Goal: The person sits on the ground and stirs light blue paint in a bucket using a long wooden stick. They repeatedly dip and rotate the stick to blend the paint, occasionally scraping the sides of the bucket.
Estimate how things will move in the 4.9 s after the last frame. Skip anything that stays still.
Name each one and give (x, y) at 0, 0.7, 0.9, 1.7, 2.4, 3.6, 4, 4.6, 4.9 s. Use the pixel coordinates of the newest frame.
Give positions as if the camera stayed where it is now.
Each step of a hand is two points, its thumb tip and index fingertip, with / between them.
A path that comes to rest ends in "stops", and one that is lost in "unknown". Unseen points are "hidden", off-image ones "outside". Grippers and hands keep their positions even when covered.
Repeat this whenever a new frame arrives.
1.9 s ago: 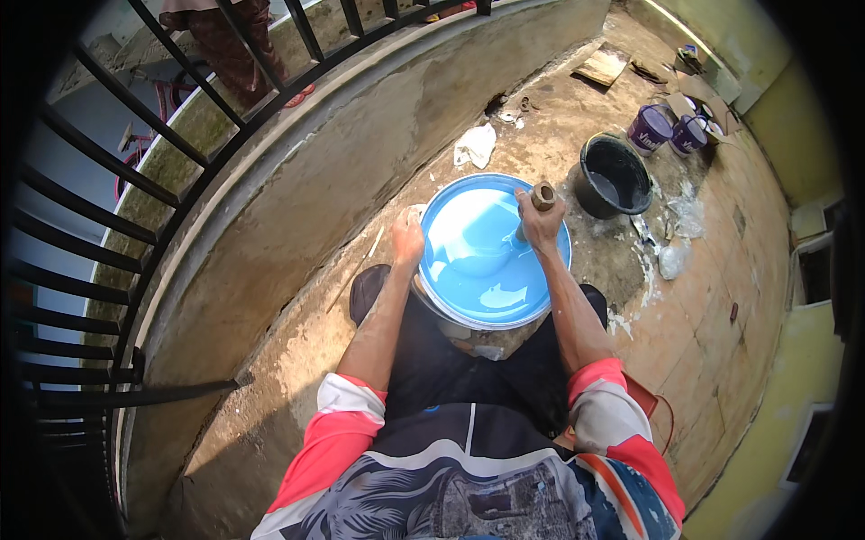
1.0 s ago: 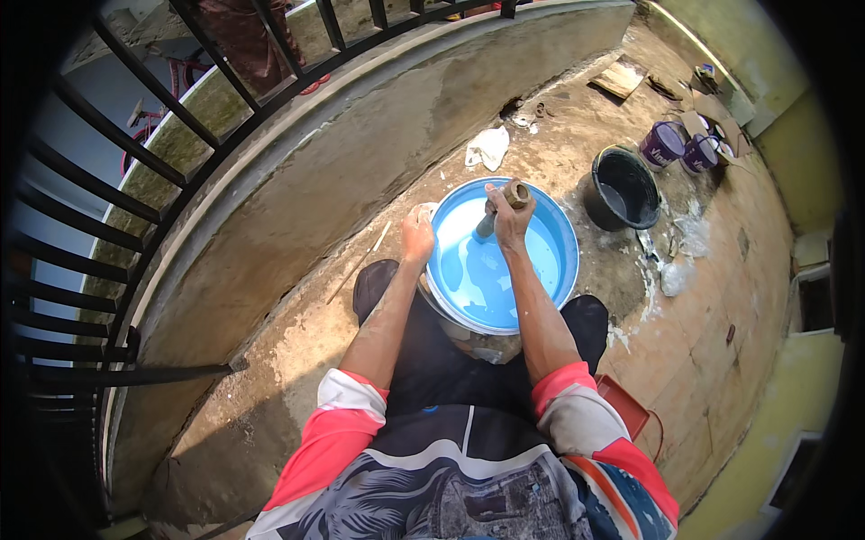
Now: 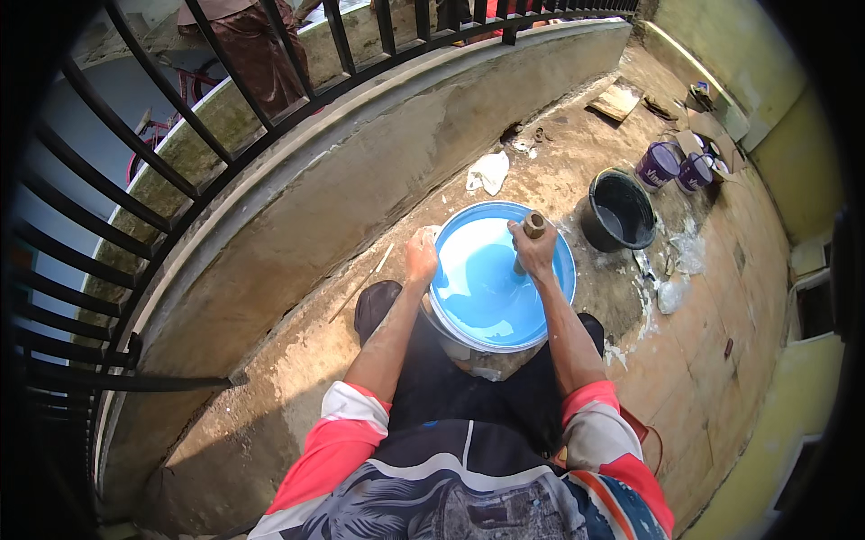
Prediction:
long wooden stirring stick: (527, 247) (533, 241) (513, 245) (527, 239) (518, 236) (504, 239) (536, 256) (506, 272) (534, 233)
right hand: (511, 223)/(521, 232) (524, 213)/(530, 224) (513, 217)/(522, 225) (506, 215)/(516, 226) (511, 209)/(519, 220) (497, 210)/(505, 221) (517, 235)/(528, 245) (492, 250)/(506, 254) (519, 208)/(528, 218)

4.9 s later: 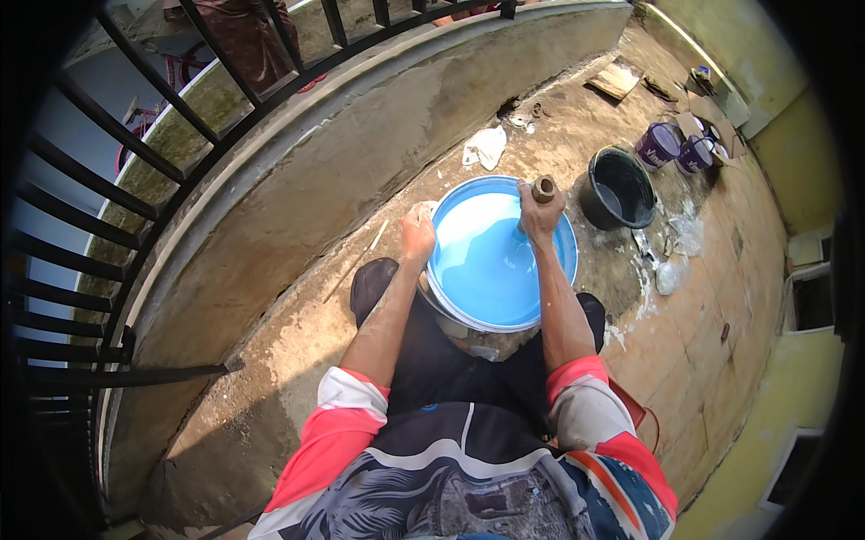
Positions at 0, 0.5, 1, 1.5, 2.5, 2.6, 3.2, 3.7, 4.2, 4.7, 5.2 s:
long wooden stirring stick: (534, 209) (501, 262) (493, 188) (545, 241) (529, 211) (509, 223) (507, 232) (497, 233) (488, 217) (530, 190) (521, 244)
right hand: (519, 183)/(528, 194) (484, 242)/(500, 248) (486, 166)/(492, 171) (530, 218)/(537, 227) (525, 185)/(532, 194) (505, 197)/(515, 204) (501, 204)/(512, 209) (489, 207)/(501, 214) (476, 197)/(490, 204) (517, 169)/(524, 176) (503, 222)/(515, 229)

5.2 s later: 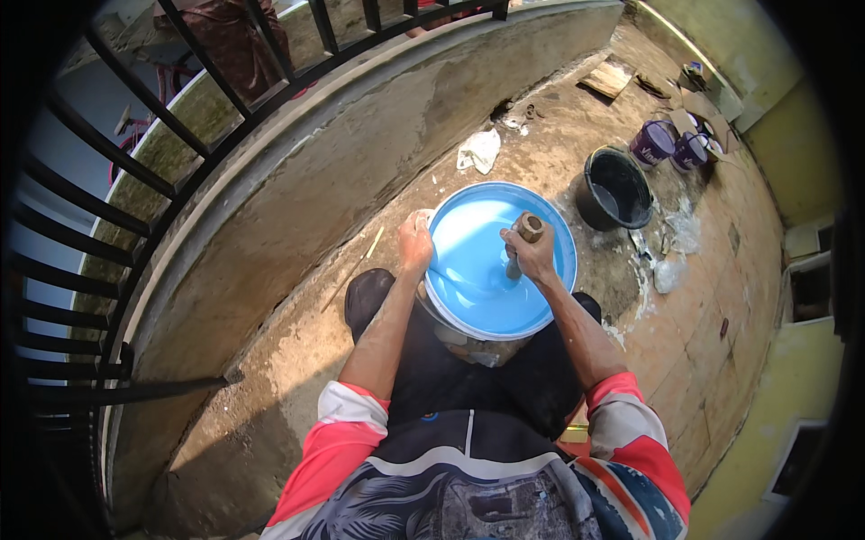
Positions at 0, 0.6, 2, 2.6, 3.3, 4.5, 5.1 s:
long wooden stirring stick: (520, 251) (543, 221) (522, 247) (535, 222) (519, 211) (527, 201) (532, 211)
right hand: (502, 229)/(514, 236) (530, 194)/(538, 202) (508, 220)/(519, 227) (520, 196)/(527, 204) (509, 189)/(516, 197) (520, 179)/(527, 185) (535, 180)/(543, 183)

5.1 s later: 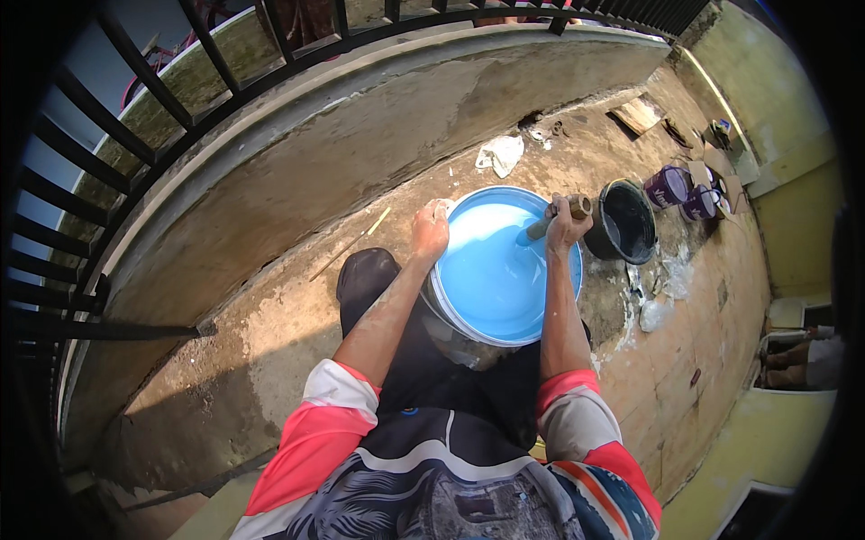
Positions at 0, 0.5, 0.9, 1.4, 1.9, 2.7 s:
long wooden stirring stick: (547, 224) (556, 258) (630, 249) (668, 254) (671, 255) (669, 262)
right hand: (557, 196)/(564, 200) (556, 227)/(566, 227) (731, 215)/(732, 221) (812, 244)/(803, 268) (817, 261)/(809, 283) (813, 272)/(805, 288)

